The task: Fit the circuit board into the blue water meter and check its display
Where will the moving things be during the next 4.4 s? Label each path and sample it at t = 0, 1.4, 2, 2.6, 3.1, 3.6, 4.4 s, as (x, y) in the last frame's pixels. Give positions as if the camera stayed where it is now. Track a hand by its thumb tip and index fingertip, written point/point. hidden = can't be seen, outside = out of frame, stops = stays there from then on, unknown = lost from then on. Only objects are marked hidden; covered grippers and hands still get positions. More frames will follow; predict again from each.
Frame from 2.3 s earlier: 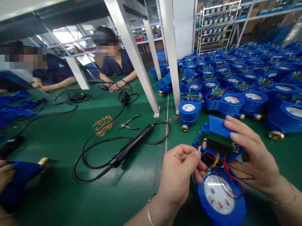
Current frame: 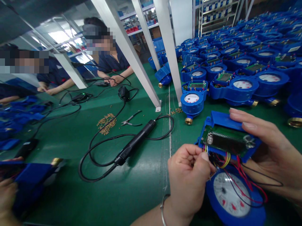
LCD circuit board in blue housing with wires: (228, 138) (229, 138) (226, 137) (225, 138) (224, 135) (227, 144) (223, 148)
left hand: (205, 152)/(205, 159) (206, 152)/(208, 158) (205, 151)/(212, 162) (210, 156)/(217, 162) (206, 141)/(211, 143) (214, 143)/(211, 149) (210, 144)/(202, 144)
right hand: (232, 155)/(246, 127) (232, 156)/(244, 124) (229, 158)/(233, 120) (234, 162)/(227, 119) (231, 168)/(227, 116) (213, 166)/(227, 128) (211, 162)/(219, 134)

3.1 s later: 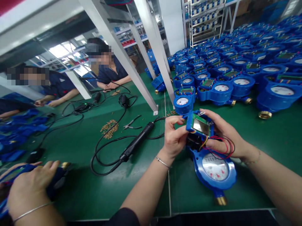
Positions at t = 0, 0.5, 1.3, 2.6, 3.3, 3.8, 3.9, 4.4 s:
LCD circuit board in blue housing with wires: (200, 126) (203, 132) (204, 137) (205, 134) (198, 138) (192, 132) (193, 134) (205, 136)
left hand: (189, 131)/(193, 133) (196, 134)/(195, 138) (196, 136)/(191, 137) (196, 142)/(196, 132) (201, 157)/(190, 120) (196, 152)/(182, 120) (198, 154)/(183, 121) (210, 160)/(194, 124)
right hand: (204, 147)/(201, 112) (193, 147)/(199, 119) (194, 147)/(198, 125) (196, 145)/(201, 123) (196, 156)/(196, 119) (200, 137)/(195, 117) (196, 144)/(190, 126) (197, 152)/(191, 122)

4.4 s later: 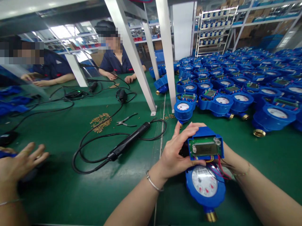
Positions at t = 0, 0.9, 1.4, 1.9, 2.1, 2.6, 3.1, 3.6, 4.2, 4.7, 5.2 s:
LCD circuit board in blue housing with wires: (206, 146) (205, 150) (202, 147) (193, 142) (194, 142) (190, 147) (183, 151) (186, 152) (186, 150) (186, 150) (188, 152)
left hand: (207, 172)/(197, 132) (212, 175)/(197, 135) (206, 169)/(196, 133) (198, 156)/(186, 130) (198, 155)/(186, 131) (193, 162)/(180, 137) (192, 163)/(172, 143) (193, 166)/(172, 144) (192, 163)/(171, 141) (191, 164)/(171, 141) (193, 166)/(175, 143)
right hand: (196, 161)/(192, 129) (202, 154)/(193, 140) (195, 155)/(192, 140) (224, 131)/(221, 124) (214, 154)/(213, 135) (207, 139)/(208, 138) (201, 173)/(198, 168) (199, 167)/(196, 163) (199, 171)/(194, 166) (199, 169)/(196, 165) (204, 163)/(205, 164)

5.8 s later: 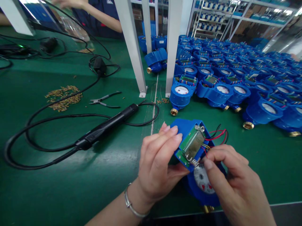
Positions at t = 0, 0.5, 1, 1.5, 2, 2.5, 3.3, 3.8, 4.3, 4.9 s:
left hand: (191, 157)/(183, 139) (190, 156)/(184, 140) (191, 154)/(183, 134) (191, 155)/(182, 131) (193, 155)/(183, 132) (193, 158)/(182, 129) (197, 168)/(179, 129) (199, 168)/(182, 130) (200, 170)/(181, 129) (199, 169)/(181, 127)
right hand: (205, 163)/(205, 166) (204, 161)/(204, 156) (204, 162)/(198, 155) (203, 162)/(197, 152) (199, 160)/(198, 156) (200, 159)/(195, 155) (202, 156)/(208, 155) (198, 167)/(198, 166) (201, 167)/(198, 164) (202, 166)/(197, 161)

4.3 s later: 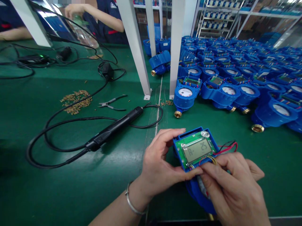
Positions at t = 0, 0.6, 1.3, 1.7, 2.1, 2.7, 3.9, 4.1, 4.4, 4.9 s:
LCD circuit board in blue housing with wires: (196, 149) (196, 147) (195, 147) (196, 151) (196, 152) (197, 152) (196, 153) (200, 157) (203, 162) (200, 164)
left hand: (203, 176)/(184, 133) (203, 174)/(184, 131) (201, 169)/(183, 131) (199, 171)/(184, 137) (204, 179)/(185, 137) (204, 178)/(185, 136) (206, 179)/(183, 136) (207, 187)/(186, 141) (213, 196)/(191, 143) (210, 186)/(197, 144)
right hand: (205, 172)/(202, 169) (206, 171)/(201, 166) (213, 173)/(213, 161) (208, 169)/(207, 160) (209, 168)/(207, 161) (209, 173)/(205, 164) (201, 166)/(243, 150) (199, 167)/(237, 129) (200, 165)/(219, 126) (221, 182)/(235, 169)

